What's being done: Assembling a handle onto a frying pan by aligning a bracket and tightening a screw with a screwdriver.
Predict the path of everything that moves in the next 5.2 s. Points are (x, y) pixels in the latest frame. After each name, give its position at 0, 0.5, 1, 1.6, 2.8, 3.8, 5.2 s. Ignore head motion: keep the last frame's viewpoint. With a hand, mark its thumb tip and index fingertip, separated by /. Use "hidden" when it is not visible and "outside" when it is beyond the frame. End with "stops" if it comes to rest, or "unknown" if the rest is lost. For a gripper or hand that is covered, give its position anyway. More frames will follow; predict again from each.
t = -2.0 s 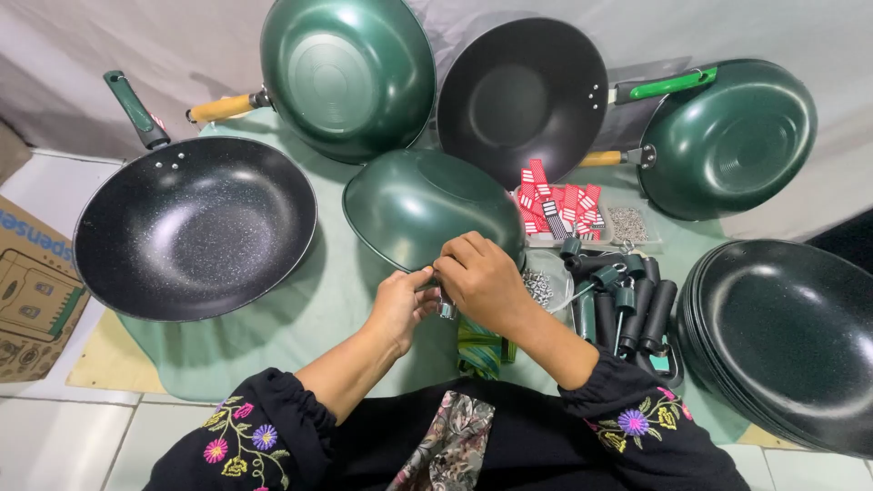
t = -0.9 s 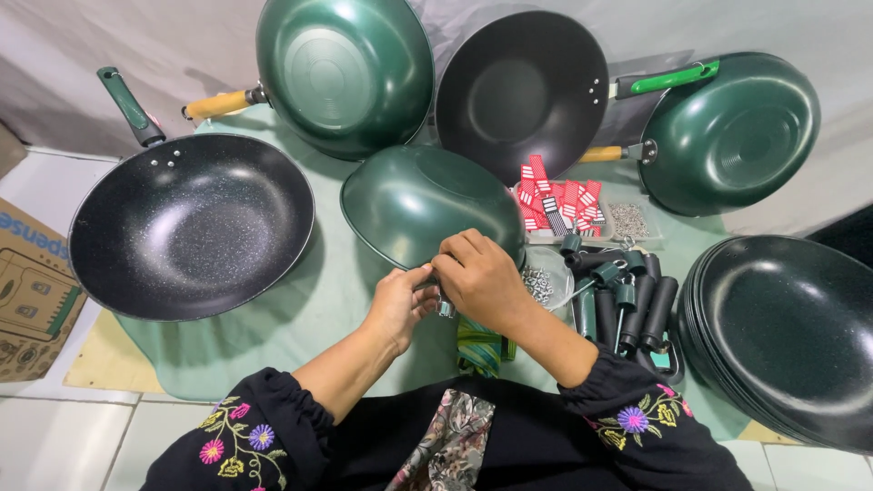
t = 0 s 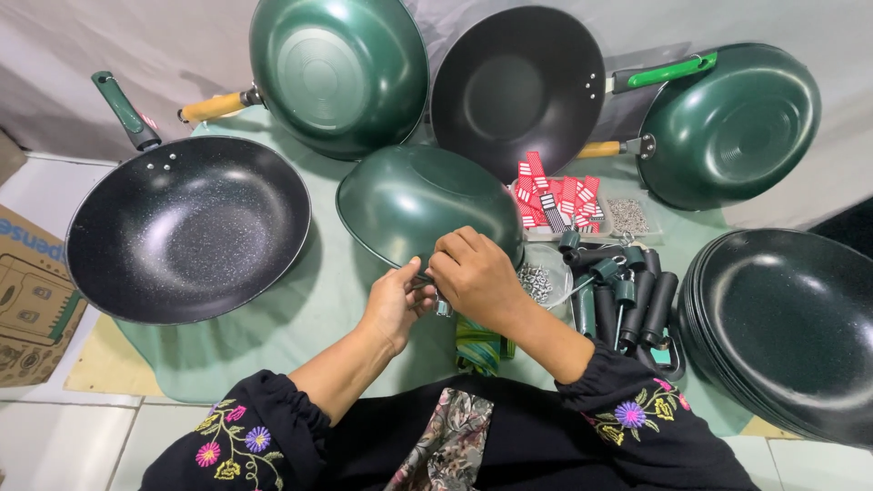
left hand: (418, 258)/(416, 275) (419, 259)/(417, 275) (420, 259)/(417, 275) (420, 260)/(416, 276) (424, 262)/(421, 278) (425, 259)/(422, 277) (426, 265)/(436, 279)

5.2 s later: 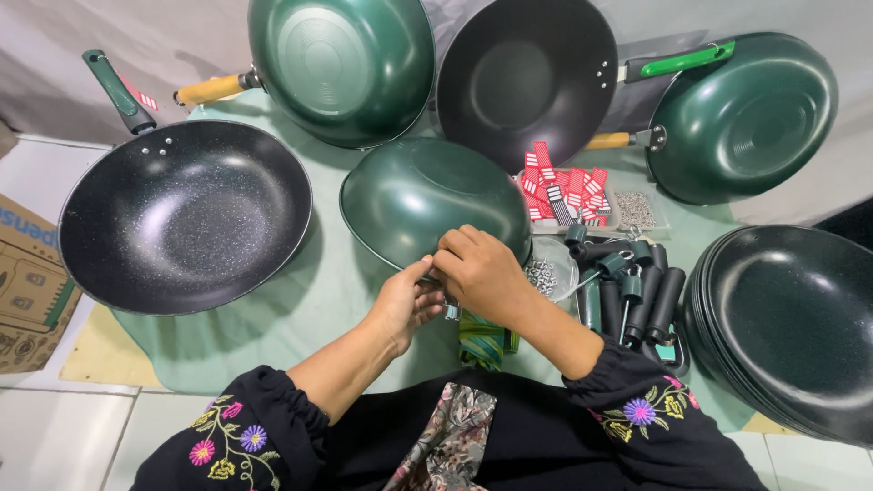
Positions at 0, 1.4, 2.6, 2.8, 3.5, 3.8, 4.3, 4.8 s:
silver metal handle bracket: (452, 307) (455, 306) (446, 253) (447, 253) (436, 244) stops
left hand: (430, 258)/(440, 272) (431, 257)/(441, 273) (432, 241)/(428, 244) (432, 242)/(426, 246) (423, 236)/(416, 242) stops
right hand: (440, 260)/(448, 270) (442, 257)/(450, 266) (437, 326)/(449, 324) (414, 298)/(427, 299) (417, 296)/(420, 302) (412, 289)/(415, 293) (418, 252)/(419, 252) (410, 241)/(411, 242)

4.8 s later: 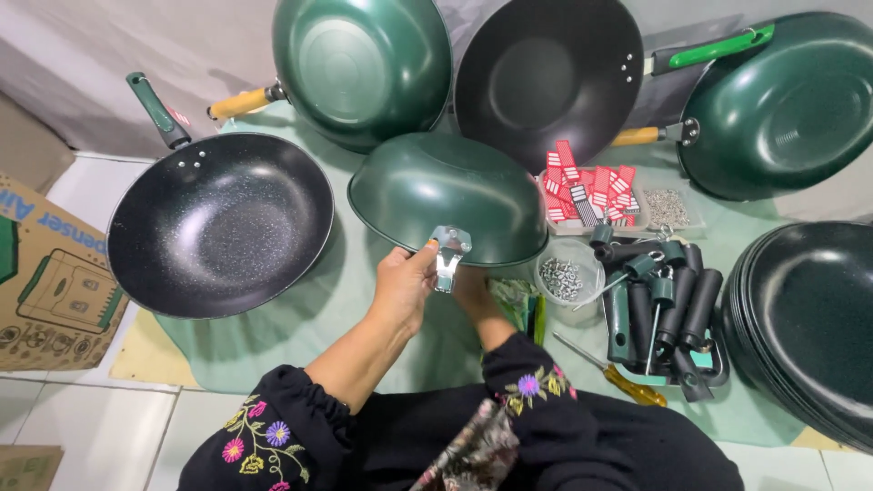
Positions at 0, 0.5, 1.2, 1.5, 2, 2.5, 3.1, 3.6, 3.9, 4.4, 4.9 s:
silver metal handle bracket: (449, 254) (451, 256) (457, 264) (460, 263) (454, 257) (455, 247) (456, 251) (461, 258) (464, 267) (462, 280) (461, 283)
left hand: (436, 244)/(427, 252) (439, 247)/(433, 254) (446, 255)/(441, 260) (445, 257)/(439, 259) (442, 248)/(436, 248) (443, 240)/(436, 241) (441, 242)/(436, 245) (450, 248)/(445, 250) stops
right hand: (427, 252)/(428, 253) (454, 295)/(454, 294) (467, 328)/(465, 329) (472, 338)/(471, 339) (483, 352)/(480, 353) (434, 296)/(432, 298) (449, 297)/(445, 294) (442, 370)/(432, 377) (449, 262)/(450, 259) (448, 244)/(442, 251) (447, 248)/(446, 253)

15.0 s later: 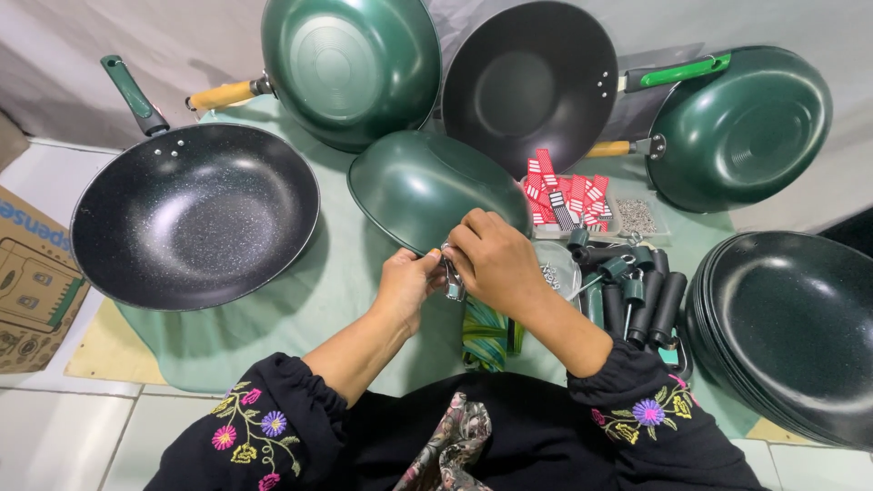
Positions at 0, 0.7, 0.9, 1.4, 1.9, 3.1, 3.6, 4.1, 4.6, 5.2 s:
green frying pan without handle: (436, 192) (437, 193) (437, 193) (436, 194) (438, 193) (433, 188) (435, 184) (449, 183) (457, 196) (415, 248)
silver metal handle bracket: (453, 281) (453, 283) (455, 285) (455, 281) (456, 281) (467, 271) (478, 301) (491, 338) stops
left hand: (437, 255)/(436, 255) (436, 256)/(437, 258) (438, 256)/(438, 259) (439, 256)/(439, 257) (438, 255)/(440, 256) (445, 255)/(448, 247) (460, 261)/(462, 270) (478, 296)/(481, 292) (485, 301)/(480, 299) (486, 317)/(479, 311)
right hand: (449, 247)/(459, 248) (449, 250)/(459, 250) (441, 254)/(459, 250) (449, 249)/(458, 245) (445, 242)/(456, 247) (455, 244)/(472, 196) (440, 265)/(482, 187) (460, 262)/(508, 190) (471, 264)/(528, 218) (495, 276)/(490, 287)

